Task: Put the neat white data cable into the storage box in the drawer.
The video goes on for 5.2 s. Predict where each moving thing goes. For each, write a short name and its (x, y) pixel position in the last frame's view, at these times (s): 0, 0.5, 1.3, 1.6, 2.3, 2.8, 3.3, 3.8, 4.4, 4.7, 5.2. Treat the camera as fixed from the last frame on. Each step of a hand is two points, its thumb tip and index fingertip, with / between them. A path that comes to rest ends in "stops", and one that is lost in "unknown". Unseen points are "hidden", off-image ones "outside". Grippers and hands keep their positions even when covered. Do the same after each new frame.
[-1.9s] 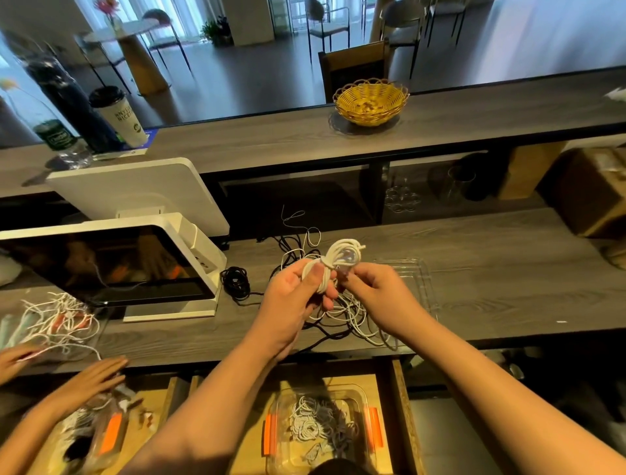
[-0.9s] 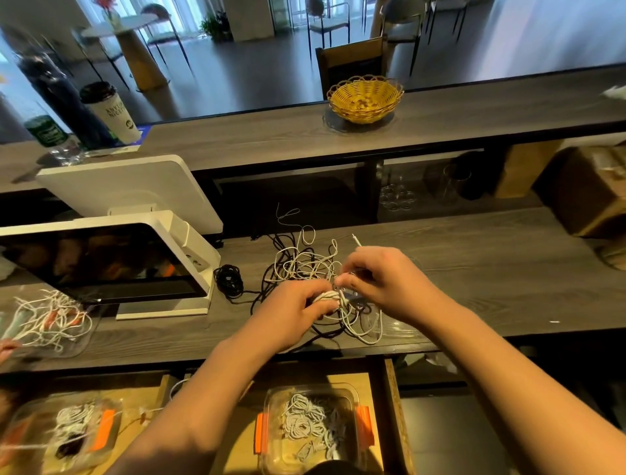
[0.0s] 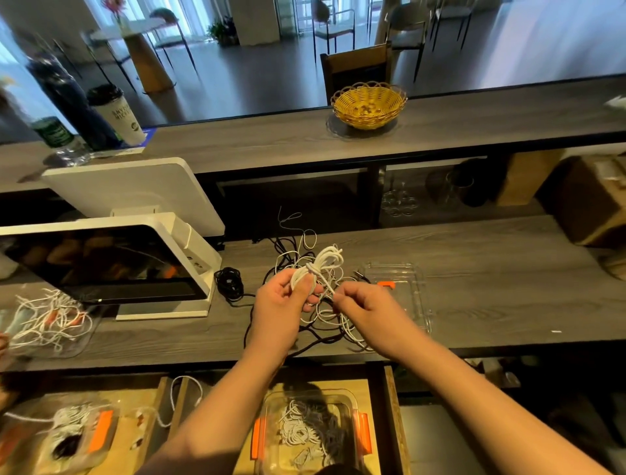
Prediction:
bundled white data cable: (317, 269) (320, 297) (319, 270) (307, 268) (314, 299) (316, 292) (324, 296) (314, 288) (330, 283) (336, 287) (345, 292)
left hand: (309, 278)/(316, 277) (326, 300)/(330, 300) (310, 283)/(318, 273) (300, 276)/(304, 268) (321, 308)/(325, 303) (324, 302)/(325, 290) (329, 306)/(329, 283) (317, 292)/(316, 272) (313, 288)/(317, 267) (316, 294)/(324, 276) (332, 298)/(335, 329)
right hand: (331, 297)/(332, 314) (328, 294)/(331, 304) (329, 282)/(317, 287) (313, 292)/(311, 288) (316, 271)/(305, 281) (333, 269)/(312, 260) (337, 270)/(313, 268) (318, 264)/(318, 249) (321, 298)/(316, 267) (327, 302)/(321, 274) (337, 306)/(332, 282)

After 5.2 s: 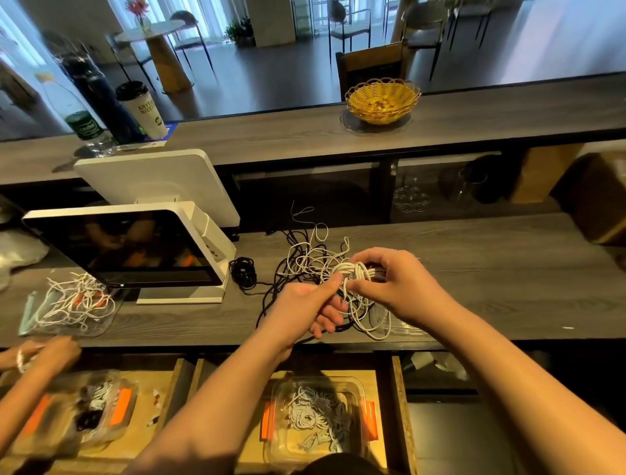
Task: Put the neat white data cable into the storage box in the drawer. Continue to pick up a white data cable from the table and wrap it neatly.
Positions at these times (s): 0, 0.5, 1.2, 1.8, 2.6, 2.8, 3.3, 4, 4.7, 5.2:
bundled white data cable: (355, 273) (363, 263) (378, 287) (344, 304) (310, 388) (308, 399) (301, 401) hidden hidden hidden
long white data cable: hidden hidden hidden hidden hidden hidden hidden (334, 299) (321, 275) (321, 231)
left hand: (343, 277)/(345, 307) (338, 268)/(340, 280) (352, 281)/(350, 304) (323, 299)/(328, 319) (298, 387)/(298, 384) (301, 399)/(295, 398) (295, 362)/(298, 363) (332, 303)/(333, 303) (304, 262)/(317, 280) (286, 242)/(293, 255)
right hand: (347, 285)/(343, 263) (360, 274)/(360, 252) (375, 296)/(374, 280) (352, 311)/(342, 300) (308, 399)/(309, 389) (303, 411)/(311, 405) (325, 368)/(332, 343) (331, 319)/(326, 314) (329, 267)/(318, 263) (358, 235)/(346, 233)

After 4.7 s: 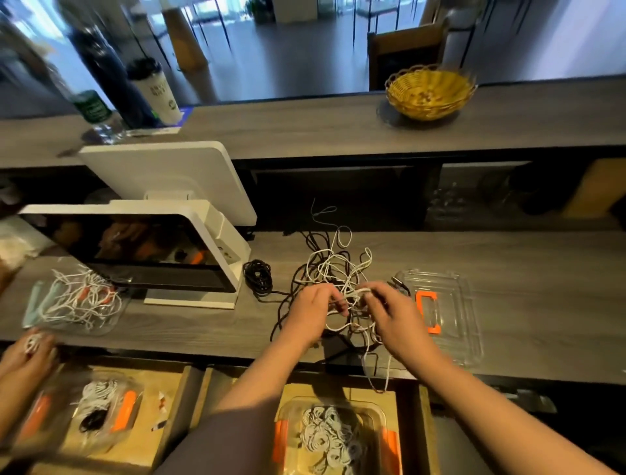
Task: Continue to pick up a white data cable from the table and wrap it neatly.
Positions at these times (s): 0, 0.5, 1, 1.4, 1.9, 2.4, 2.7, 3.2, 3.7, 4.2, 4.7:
long white data cable: (354, 302) (358, 251) (359, 199) (352, 188) (375, 195) (366, 225) (354, 227) (374, 225) (340, 241) (358, 276) (366, 284)
left hand: (334, 284)/(349, 306) (314, 258)/(321, 273) (314, 177)/(314, 190) (294, 187)/(301, 203) (349, 198)/(355, 223) (328, 243)/(328, 290) (301, 247)/(323, 268) (368, 194)/(356, 230) (280, 239)/(291, 270) (339, 250)/(333, 291) (353, 263)/(362, 285)
right hand: (364, 294)/(352, 289) (406, 262)/(392, 260) (410, 242)/(399, 252) (406, 228)/(396, 234) (369, 229)/(394, 182) (392, 219)/(389, 240) (405, 221)/(397, 237) (362, 242)/(357, 237) (388, 243)/(383, 262) (354, 279)/(353, 286) (391, 290)/(389, 302)

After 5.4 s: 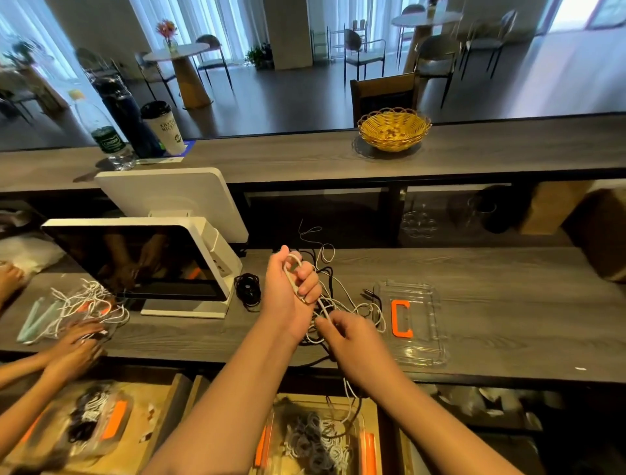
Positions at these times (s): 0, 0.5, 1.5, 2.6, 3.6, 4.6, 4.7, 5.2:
long white data cable: (298, 286) (297, 316) (314, 327) (268, 293) (288, 317) (276, 278) (275, 274) (259, 275)
left hand: (288, 247)/(305, 258) (298, 256)/(324, 269) (325, 313)/(348, 323) (251, 256)/(275, 245) (309, 288)/(324, 308) (255, 254)/(281, 242) (253, 251)/(279, 239) (234, 239)/(258, 235)
right hand: (315, 317)/(323, 339) (285, 338)/(280, 316) (333, 296)/(347, 313) (267, 334)/(277, 355) (292, 290)/(315, 281) (313, 289)/(309, 306) (305, 295)/(299, 311) (299, 296)/(296, 300)

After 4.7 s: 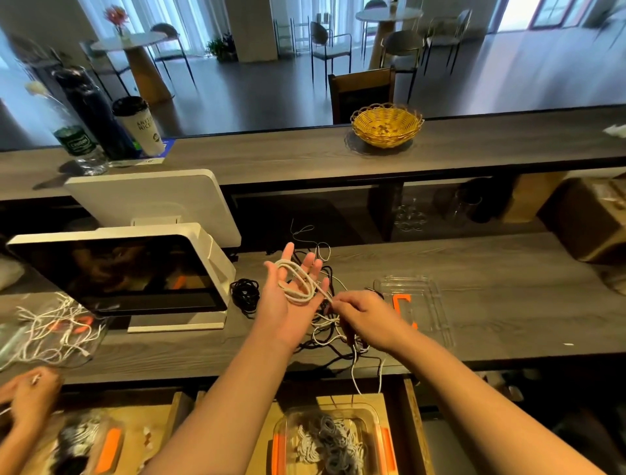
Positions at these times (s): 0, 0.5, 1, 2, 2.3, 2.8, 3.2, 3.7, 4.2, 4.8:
long white data cable: (297, 281) (278, 283) (315, 291) (321, 273) (331, 272) (330, 271) (338, 279) (343, 299) (330, 299) (319, 293)
left hand: (271, 258)/(297, 244) (247, 247)/(270, 240) (322, 248)/(348, 266) (299, 244)/(329, 236) (304, 241)/(346, 241) (303, 247)/(349, 252) (327, 257)/(341, 272) (344, 269)/(337, 311) (320, 258)/(320, 299) (297, 258)/(304, 296)
right hand: (331, 301)/(327, 318) (324, 302)/(319, 306) (320, 275)/(314, 272) (324, 265)/(322, 280) (319, 272)/(312, 288) (314, 286)/(312, 291) (326, 294)/(324, 299) (331, 318)/(328, 319) (347, 279)/(347, 291) (318, 319)/(319, 333)

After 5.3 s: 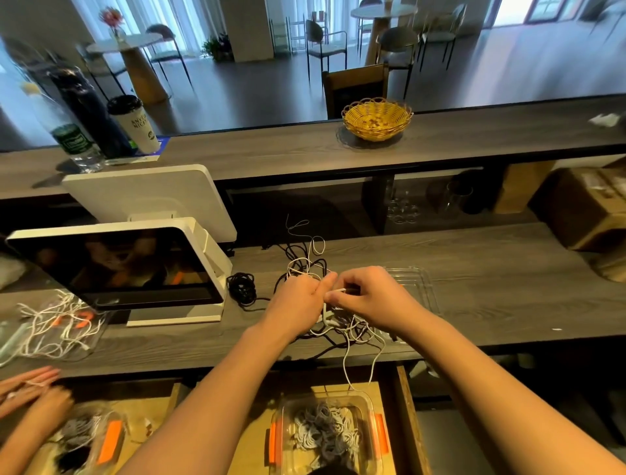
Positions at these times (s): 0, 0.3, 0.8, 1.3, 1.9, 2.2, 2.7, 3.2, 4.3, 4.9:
long white data cable: (331, 303) (344, 309) (327, 278) (318, 291) (353, 315) (343, 298) (320, 291) (327, 297) (326, 285) (327, 293)
left hand: (333, 271)/(325, 309) (341, 272)/(344, 323) (326, 272)/(333, 297) (319, 290)/(318, 292) (345, 320)/(351, 321) (338, 309)/(345, 306) (319, 296)/(320, 294) (334, 300)/(341, 295) (320, 285)/(316, 274) (323, 288)/(329, 284)
right hand: (324, 293)/(329, 301) (338, 287)/(342, 297) (339, 293)/(344, 312) (335, 308)/(329, 312) (350, 284)/(340, 276) (353, 298)/(349, 304) (333, 299)/(330, 299) (328, 280)/(323, 284) (328, 288)/(330, 275) (339, 282)/(325, 288)

